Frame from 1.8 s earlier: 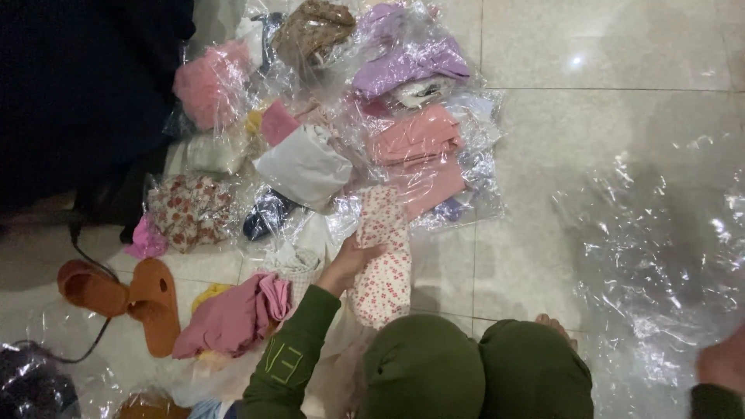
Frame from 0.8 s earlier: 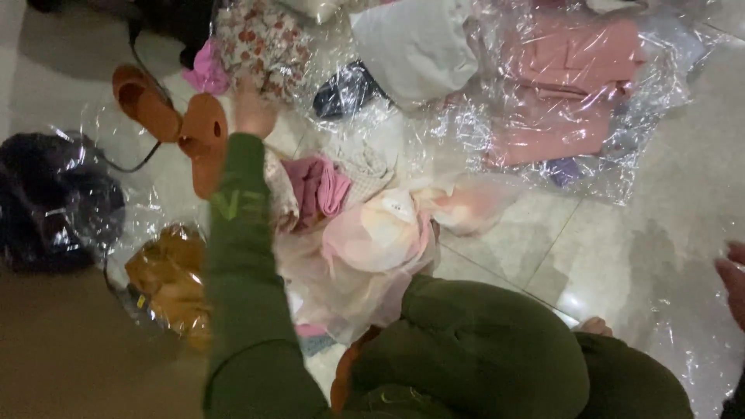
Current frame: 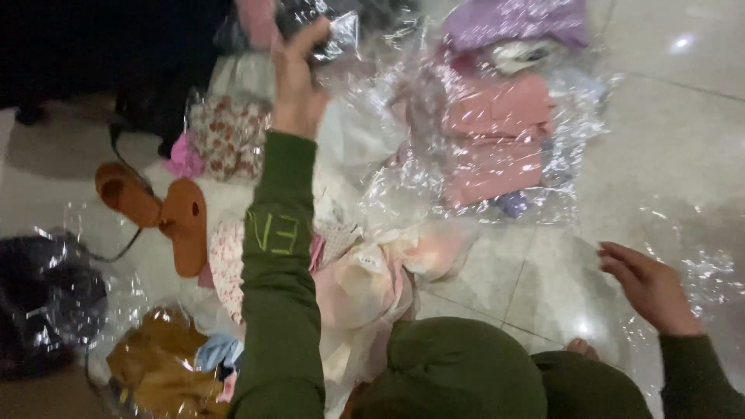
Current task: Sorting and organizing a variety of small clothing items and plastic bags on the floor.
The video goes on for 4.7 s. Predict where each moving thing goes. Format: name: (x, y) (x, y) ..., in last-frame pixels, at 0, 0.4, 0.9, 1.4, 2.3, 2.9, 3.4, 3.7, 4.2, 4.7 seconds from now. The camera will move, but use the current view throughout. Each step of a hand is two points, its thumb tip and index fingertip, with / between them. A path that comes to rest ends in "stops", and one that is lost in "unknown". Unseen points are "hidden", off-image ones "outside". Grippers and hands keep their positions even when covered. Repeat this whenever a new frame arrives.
black bra with straps: (320, 23) (561, 75) (614, 128) (552, 189) (551, 232) (566, 224) (593, 207) (671, 214) outside outside
clear plastic bag: (343, 41) (559, 99) (593, 161) (557, 202) (562, 211) (565, 199) (595, 182) (569, 146) (645, 157) (646, 151)
left hand: (327, 36)/outside (521, 123)/(511, 104) (520, 159)/(466, 132) (553, 168)/(545, 151) (595, 151)/(587, 110) (635, 144)/(615, 140) (708, 99)/(694, 90) (493, 80)/(491, 35) (518, 47)/(504, 5) (510, 84)/(501, 81)
right hand: (608, 264)/(604, 246) (601, 163)/(643, 124) (665, 163)/(654, 167) (630, 179)/(618, 162) (587, 245)/(597, 198) (629, 241)/(638, 236) (606, 218)/(586, 208) (685, 224)/(681, 199) outside outside

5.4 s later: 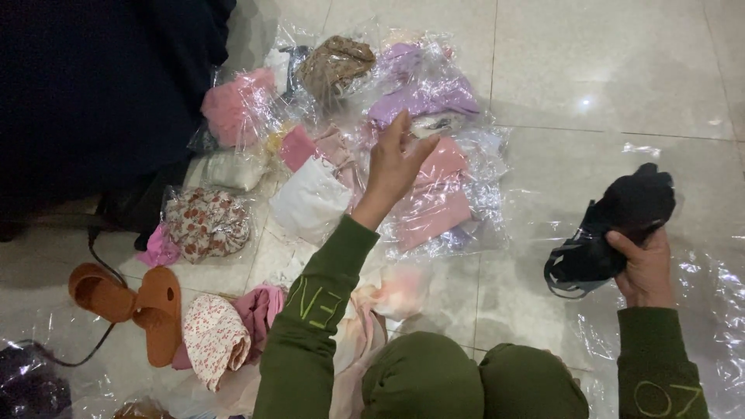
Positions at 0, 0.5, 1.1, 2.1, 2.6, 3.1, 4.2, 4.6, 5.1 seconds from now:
black bra with straps: (613, 227) (612, 232) (606, 226) (430, 259) (263, 307) (251, 303) stops
clear plastic bag: (536, 198) (539, 205) (540, 210) (517, 262) (618, 337) hidden hidden hidden hidden
white garment: (310, 200) (310, 200) (310, 200) (310, 200) (310, 200) (310, 200) (464, 234) (529, 230) (508, 238)
clear plastic bag: (313, 204) (313, 204) (313, 204) (313, 204) (313, 204) (313, 204) (454, 233) (510, 223) (492, 229)
left hand: (432, 141)/(406, 110) (384, 131)/(408, 147) (393, 180)/(443, 192) (416, 253)/(410, 239) (243, 308)/(228, 287) (339, 238)/(304, 204) (406, 204)/(411, 196) (345, 167)/(360, 161) (388, 184)/(388, 190)
right hand: (612, 238)/(632, 206) (609, 244)/(631, 208) (600, 239)/(619, 205) (576, 255)/(581, 222) (641, 378)/(661, 370) (613, 310)/(596, 284) (516, 246)/(506, 237) (555, 260)/(559, 239) (536, 264)/(542, 243)

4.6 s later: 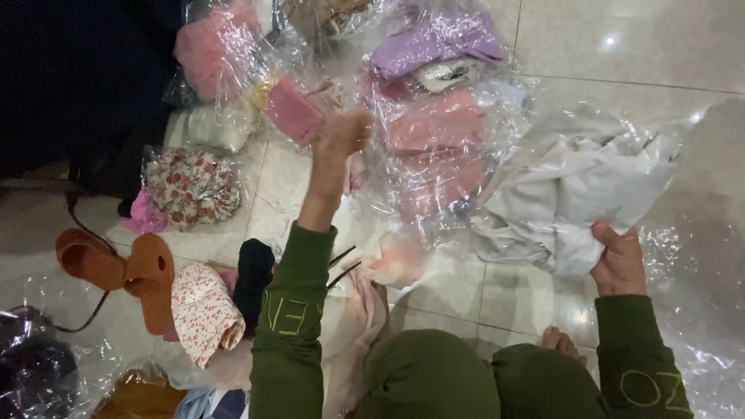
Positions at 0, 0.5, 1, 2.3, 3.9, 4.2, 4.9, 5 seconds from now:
white garment: (570, 196) (542, 202) (553, 204) (498, 209) (337, 211) (263, 244) (249, 243) (249, 243)
clear plastic bag: (553, 192) (526, 195) (537, 201) (494, 202) (583, 197) (662, 227) (648, 264) hidden
left hand: (353, 123)/(370, 114) (404, 142)/(403, 148) (402, 202)/(431, 202) (474, 223)/(470, 181) (306, 239)/(318, 213) (246, 253)/(216, 265) (306, 186)/(285, 167) (374, 171)/(330, 153)
right hand: (595, 229)/(602, 203) (571, 231)/(579, 206) (585, 231)/(592, 207) (530, 231)/(534, 204) (650, 197)/(627, 199) (730, 288)/(736, 289) (655, 283)/(674, 281) (592, 259)/(604, 246)

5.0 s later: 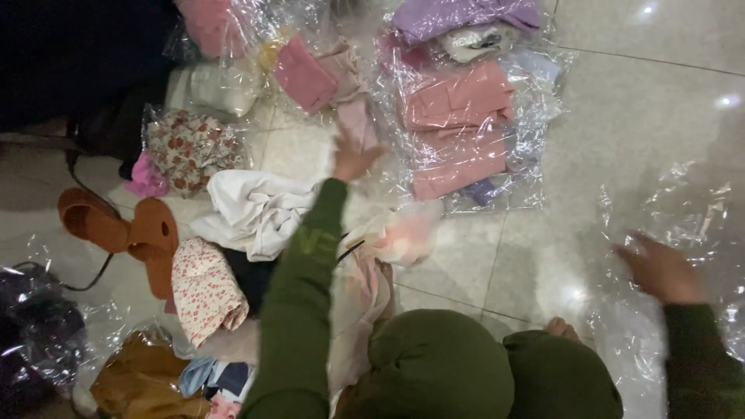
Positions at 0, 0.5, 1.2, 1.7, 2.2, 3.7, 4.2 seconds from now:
light pink folded garment: (355, 121) (351, 75) (560, 125) (509, 190) (515, 196) (637, 178) (633, 180)
clear plastic bag: (359, 126) (357, 81) (507, 127) (499, 187) (512, 179) (507, 180) (518, 193)
left hand: (391, 145)/(344, 122) (380, 118)/(386, 107) (424, 155)/(398, 128) (492, 199)/(497, 179) (504, 174)/(505, 164) (409, 132)/(416, 140) (385, 244)/(474, 214)
right hand: (617, 251)/(631, 237) (526, 193)/(515, 184) (553, 190)/(580, 143) (482, 205)/(502, 191) (528, 204)/(530, 171) (658, 197)/(670, 166) (654, 202)/(663, 177)

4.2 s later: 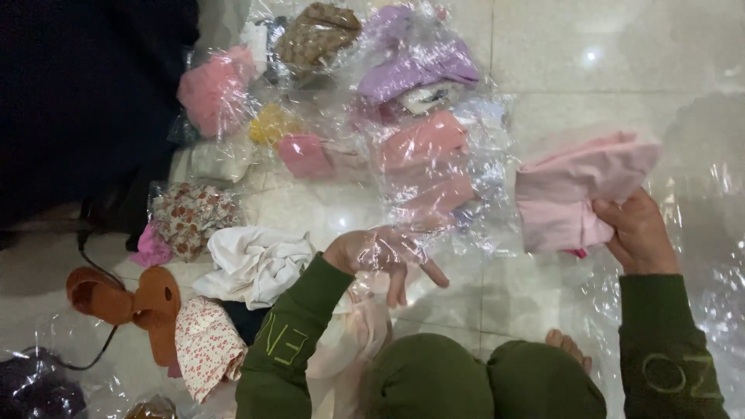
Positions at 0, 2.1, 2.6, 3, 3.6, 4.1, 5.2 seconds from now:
light pink folded garment: (580, 192) (280, 290) stops
clear plastic bag: (477, 209) (625, 246) hidden hidden hidden hidden hidden
orange floral print garment: (193, 219) (193, 219) (208, 185) (370, 197) (468, 250) (495, 231) (492, 238)
clear plastic bag: (197, 216) (197, 216) (211, 182) (371, 194) (468, 248) (494, 225) (486, 233)
deep pink folded cloth: (305, 156) (305, 156) (305, 156) (305, 156) (305, 156) (371, 148) (394, 224)
clear plastic bag: (317, 156) (317, 156) (317, 156) (317, 156) (317, 156) (368, 155) (370, 176)
left hand: (366, 264)/(442, 231) (216, 201)/(179, 183) (199, 211)/(194, 204) (314, 231)/(327, 218) (330, 160)/(316, 144) (404, 231)/(404, 197) (303, 130)/(309, 108)
right hand: (598, 208)/(601, 185) (637, 271)/(633, 281) (534, 249)/(532, 236) (404, 226)/(410, 189) (492, 238)/(498, 218) (542, 208)/(546, 188) (557, 233)/(555, 209)

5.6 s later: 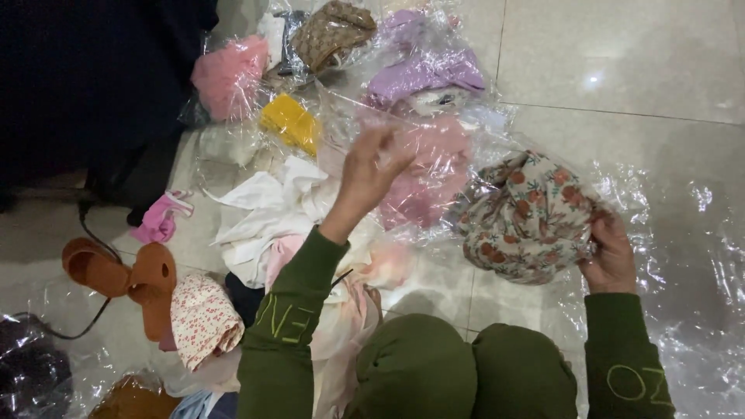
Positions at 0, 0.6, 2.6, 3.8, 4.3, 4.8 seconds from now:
orange floral print garment: (527, 218) (544, 209) (272, 227) stops
clear plastic bag: (518, 209) (535, 203) hidden hidden hidden hidden
deep pink folded cloth: (410, 198) (413, 207) (406, 200) (532, 222) (467, 249) (518, 223)
clear plastic bag: (390, 151) (394, 159) (387, 169) (472, 190) (430, 208) (457, 197)
left hand: (417, 163)/(402, 133) (407, 151)/(403, 156) (315, 185)/(302, 164) (384, 123)/(383, 121) (416, 223)/(387, 204) (372, 193)/(377, 192)
right hand: (593, 222)/(599, 208) (617, 209)/(619, 195) (630, 250)/(657, 226) (567, 196)/(567, 187) (488, 239)/(488, 233) (556, 211)/(551, 203)

